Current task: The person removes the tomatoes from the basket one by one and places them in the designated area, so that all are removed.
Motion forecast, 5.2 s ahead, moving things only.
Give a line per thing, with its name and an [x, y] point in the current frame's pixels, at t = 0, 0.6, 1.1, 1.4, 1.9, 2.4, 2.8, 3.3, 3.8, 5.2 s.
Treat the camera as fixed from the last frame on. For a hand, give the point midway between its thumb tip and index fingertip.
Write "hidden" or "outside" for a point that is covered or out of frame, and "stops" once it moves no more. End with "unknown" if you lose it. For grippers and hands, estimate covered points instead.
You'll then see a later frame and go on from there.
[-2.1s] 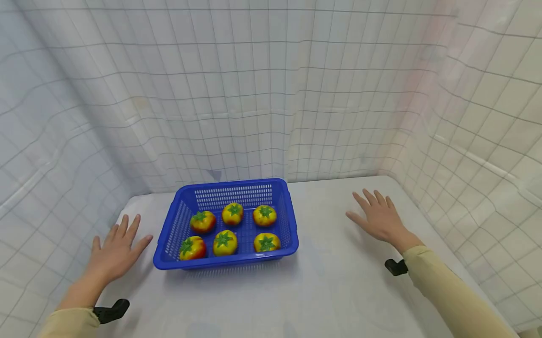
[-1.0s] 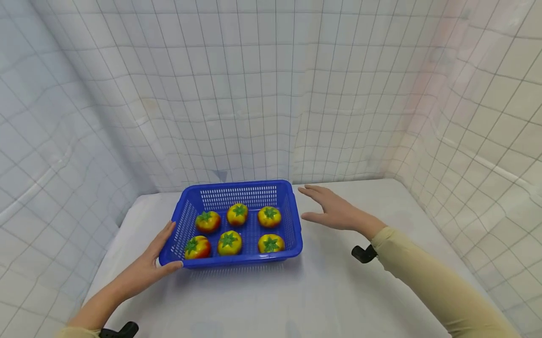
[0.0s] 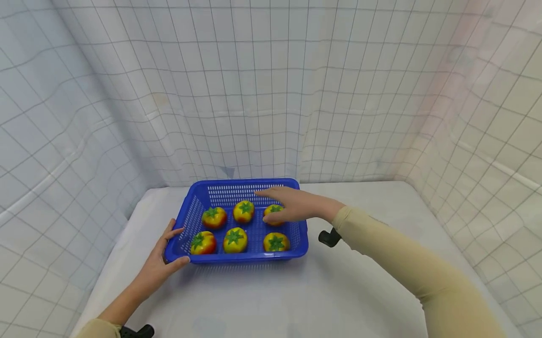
yellow tomato with green stem: [235, 240] [235, 240] [235, 240] [235, 240] [235, 240] [234, 241] [235, 241] [235, 241] [234, 241] [287, 201]
right hand: [251, 205] [240, 220] [234, 226] [230, 232] [230, 234] [227, 238] [228, 239] [228, 239] [227, 241] [279, 200]

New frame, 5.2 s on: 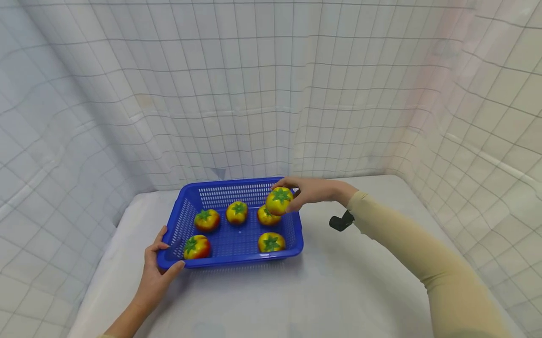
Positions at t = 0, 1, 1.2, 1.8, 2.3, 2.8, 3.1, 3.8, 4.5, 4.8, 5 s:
yellow tomato with green stem: [279, 201] [329, 195] [331, 198] [331, 208] [333, 212] stops
right hand: [271, 200] [322, 194] [324, 198] [325, 208] [325, 212] [325, 213] [324, 213] [324, 214] [322, 213] [324, 212] [326, 211]

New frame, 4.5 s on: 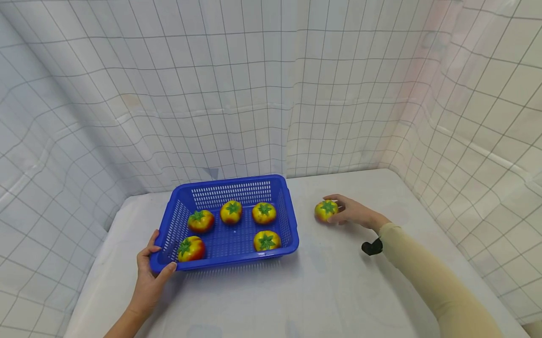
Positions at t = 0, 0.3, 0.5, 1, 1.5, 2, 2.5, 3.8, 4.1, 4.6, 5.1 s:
right hand: [317, 209] [318, 208] [321, 207] [329, 204] [328, 193] [306, 190] [276, 194] [203, 220] [196, 228] [188, 240] [184, 243]

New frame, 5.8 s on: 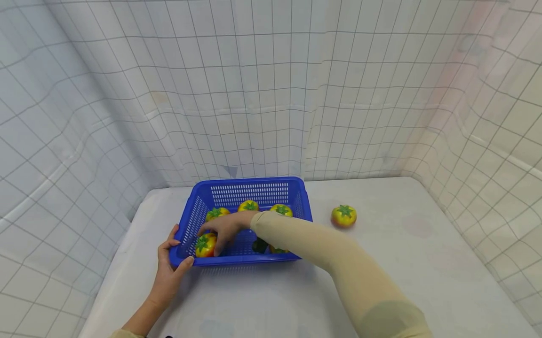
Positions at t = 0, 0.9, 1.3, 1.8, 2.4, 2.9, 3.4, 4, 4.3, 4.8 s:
red and yellow tomato with green stem: [207, 245] [208, 244] [210, 236] [220, 223] [237, 209] [255, 197] [279, 192] [309, 191] [322, 191] [339, 194]
right hand: [197, 245] [199, 244] [200, 237] [211, 224] [228, 208] [246, 196] [270, 190] [301, 190] [313, 190] [330, 192]

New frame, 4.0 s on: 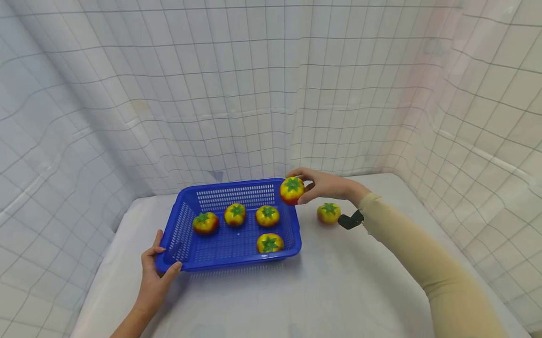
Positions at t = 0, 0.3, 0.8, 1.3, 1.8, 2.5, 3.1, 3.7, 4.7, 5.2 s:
red and yellow tomato with green stem: [292, 191] [305, 190] [321, 192] [339, 193] [352, 197] [357, 204] [359, 210] stops
right hand: [284, 190] [296, 189] [313, 191] [331, 192] [344, 196] [350, 203] [351, 210] stops

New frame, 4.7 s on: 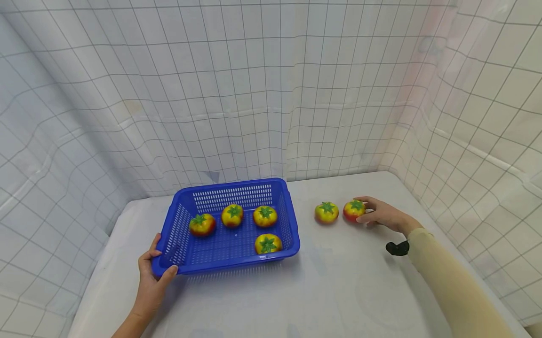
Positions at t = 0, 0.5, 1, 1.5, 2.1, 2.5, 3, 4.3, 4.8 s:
right hand: [347, 210] [346, 210] [346, 210] [347, 210] [347, 210] [349, 210] [361, 207] [329, 193] [304, 196]

